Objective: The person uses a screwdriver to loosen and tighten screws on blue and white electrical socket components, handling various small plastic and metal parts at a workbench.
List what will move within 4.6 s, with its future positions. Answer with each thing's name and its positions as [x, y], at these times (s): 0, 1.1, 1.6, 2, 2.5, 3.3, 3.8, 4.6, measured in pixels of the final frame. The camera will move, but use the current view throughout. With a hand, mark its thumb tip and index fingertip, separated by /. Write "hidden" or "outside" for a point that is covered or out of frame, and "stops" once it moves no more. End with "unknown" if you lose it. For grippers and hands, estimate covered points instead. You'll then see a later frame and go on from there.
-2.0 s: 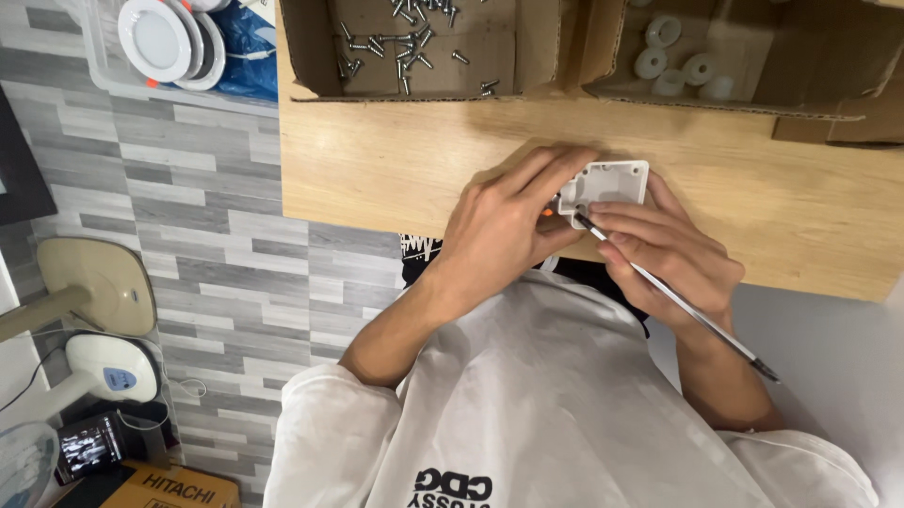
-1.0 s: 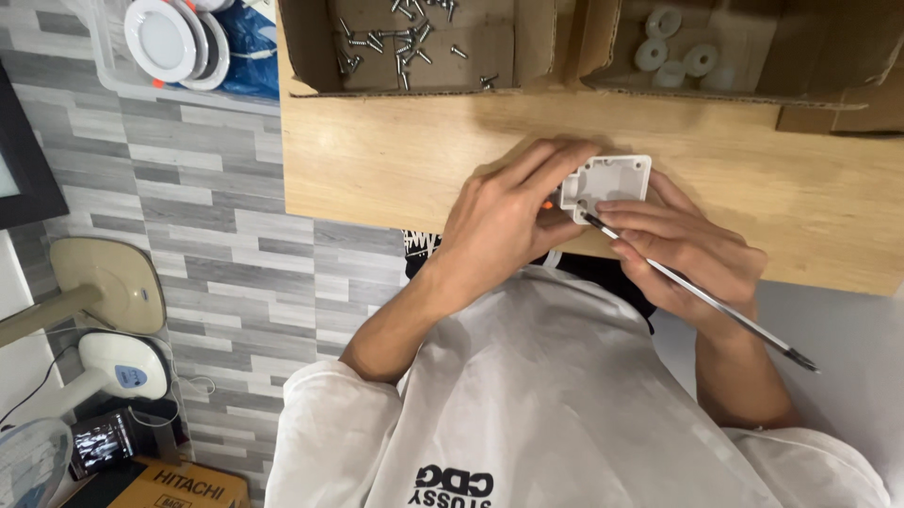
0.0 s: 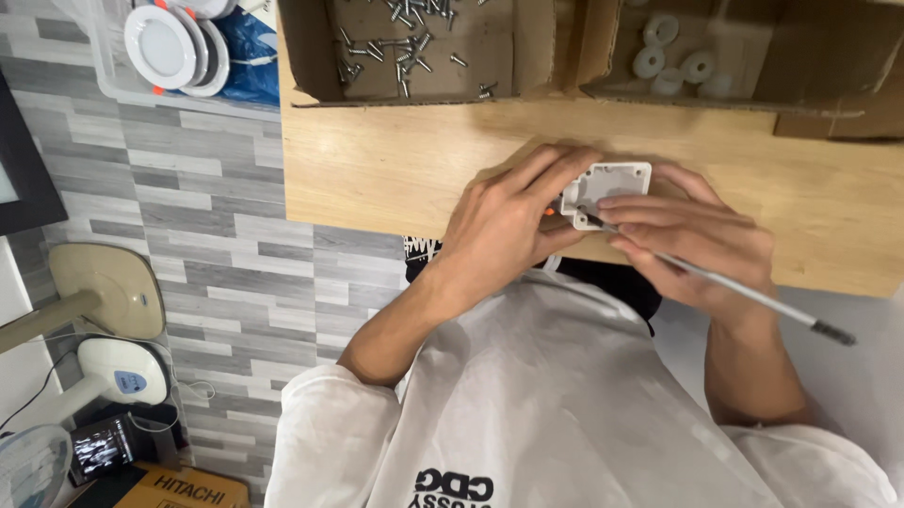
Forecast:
metal screwdriver shaft: [718, 279] [697, 303] [699, 304] [687, 303] stops
right hand: [609, 242]/[622, 245] [614, 250]/[620, 244] [620, 252]/[623, 248] [618, 244]/[604, 218] [617, 245]/[623, 251] stops

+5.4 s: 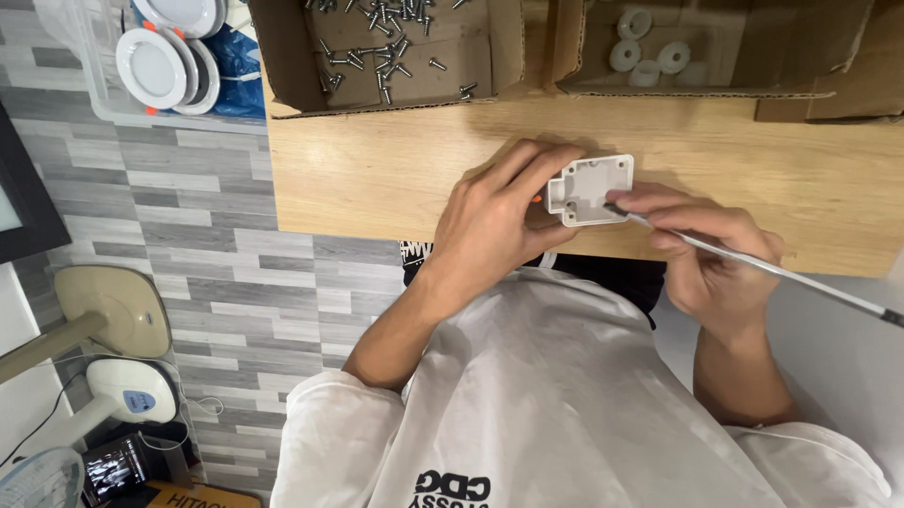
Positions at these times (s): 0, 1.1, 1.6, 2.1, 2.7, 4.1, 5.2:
white plastic socket housing: [590, 190] [597, 189] [609, 199] [618, 209] stops
metal screwdriver shaft: [757, 264] [798, 258] [786, 267] [749, 274] [737, 274] [732, 272] [740, 266]
left hand: [575, 220]/[582, 154] [622, 261]/[579, 130] [611, 238]/[614, 147] [640, 245]/[623, 158] stops
right hand: [671, 236]/[654, 222] [715, 225]/[712, 213] [691, 216]/[697, 211] [669, 204]/[665, 216] [677, 200]/[654, 213] [676, 197]/[653, 211] [672, 196]/[654, 218]

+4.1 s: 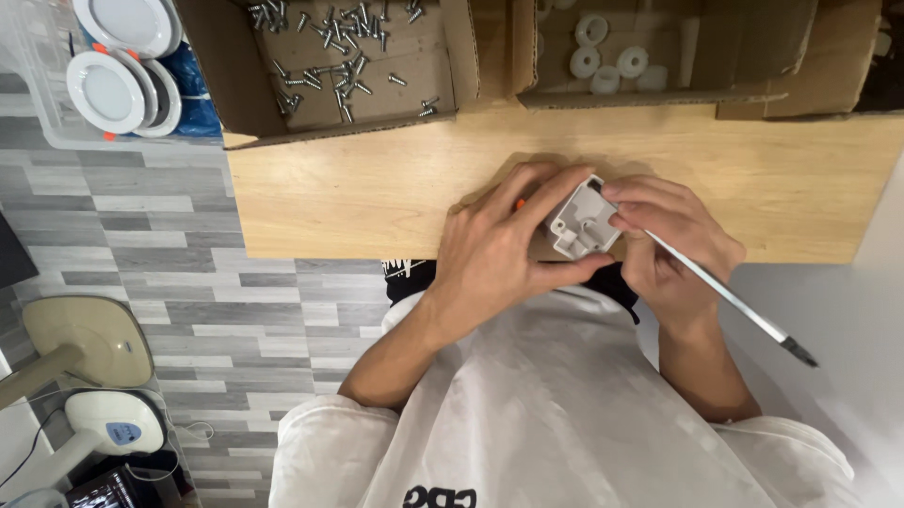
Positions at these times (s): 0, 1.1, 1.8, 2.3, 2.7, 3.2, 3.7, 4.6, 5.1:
white plastic socket housing: [585, 220] [584, 220] [593, 217] [593, 226] [597, 228] [611, 234] outside hidden hidden
metal screwdriver shaft: [702, 274] [709, 267] [771, 259] [821, 241] [819, 211] [795, 207] [793, 214] [791, 231] [730, 234]
orange screwdriver handle: [520, 205] [520, 205] hidden hidden [524, 238] [545, 284] outside [559, 265] [545, 245]
left hand: [610, 252]/[586, 169] [612, 255]/[587, 172] [609, 260]/[586, 167] [604, 265]/[587, 182] [579, 266]/[567, 178] [576, 262]/[602, 151] unknown
right hand: [643, 201]/[621, 216] [639, 200]/[623, 223] [672, 208]/[676, 205] [724, 216]/[726, 205] [723, 199]/[713, 194] [698, 208]/[694, 203] [707, 219]/[696, 214] [762, 221]/[726, 198] [665, 230]/[650, 216]

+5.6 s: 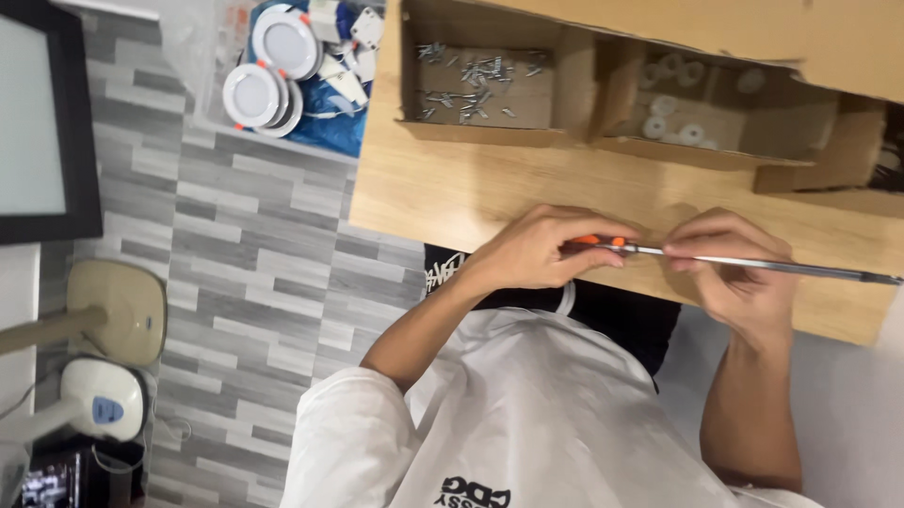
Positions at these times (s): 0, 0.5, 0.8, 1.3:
metal screwdriver shaft: [763, 264] [734, 263] [711, 256] [647, 229]
orange screwdriver handle: [590, 243] [588, 262] [571, 239] [524, 229]
left hand: [619, 261]/[638, 235] [598, 259]/[605, 246] [599, 257]/[596, 230] [518, 273]/[531, 231]
right hand: [676, 247]/[668, 254] [629, 253]/[628, 261] [662, 256]/[661, 232] [658, 226]/[673, 233]

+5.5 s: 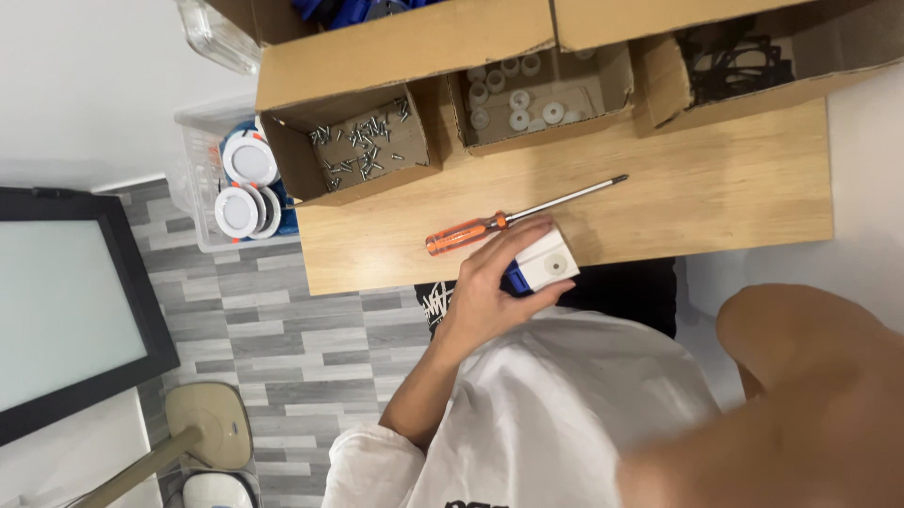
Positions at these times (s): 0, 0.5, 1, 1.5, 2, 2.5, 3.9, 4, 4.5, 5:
blue and white socket: [541, 262] [516, 253] [521, 243] [522, 248] [518, 242] [525, 238] [516, 246] [515, 247] [524, 246] [516, 251]
left hand: [571, 284]/[550, 228] [562, 275]/[549, 231] [559, 256]/[560, 241] [563, 257]/[540, 252] [557, 256]/[554, 236] [530, 252]/[556, 248] [541, 262]/[557, 268] [544, 262]/[553, 268] [571, 263]/[541, 233] [510, 159]/[476, 150]

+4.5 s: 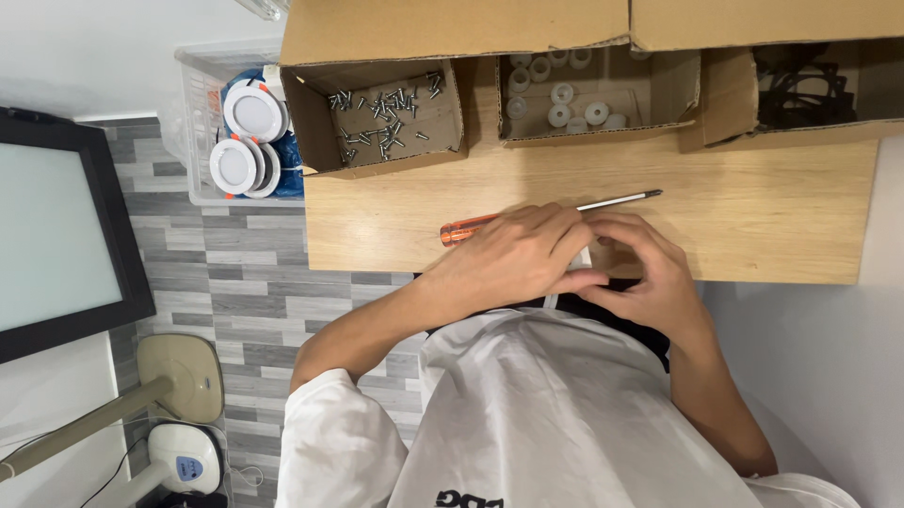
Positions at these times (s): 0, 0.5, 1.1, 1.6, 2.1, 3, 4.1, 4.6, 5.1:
metal screwdriver shaft: [596, 205] [596, 205] [575, 203] [548, 328] [640, 263] [628, 248] [614, 251] stops
orange screwdriver handle: [472, 229] [472, 229] [484, 227] [540, 303] [764, 290] [766, 275] [746, 273] [736, 285] [739, 283]
blue and white socket: [569, 258] [556, 261] [554, 256] [556, 253] [560, 271] [517, 208] stops
left hand: [603, 277]/[575, 240] [568, 160]/[534, 145] [497, 236]/[510, 213] [551, 330]/[560, 287] [575, 295]/[580, 295] [541, 238]/[517, 190] stops
right hand: [565, 284]/[587, 226] [565, 284]/[586, 228] [566, 280]/[588, 225] [578, 336]/[594, 288] [776, 309]/[775, 279] [792, 287]/[781, 271] [744, 286]/[746, 260] [759, 269]/[735, 252] [721, 302]/[745, 267]

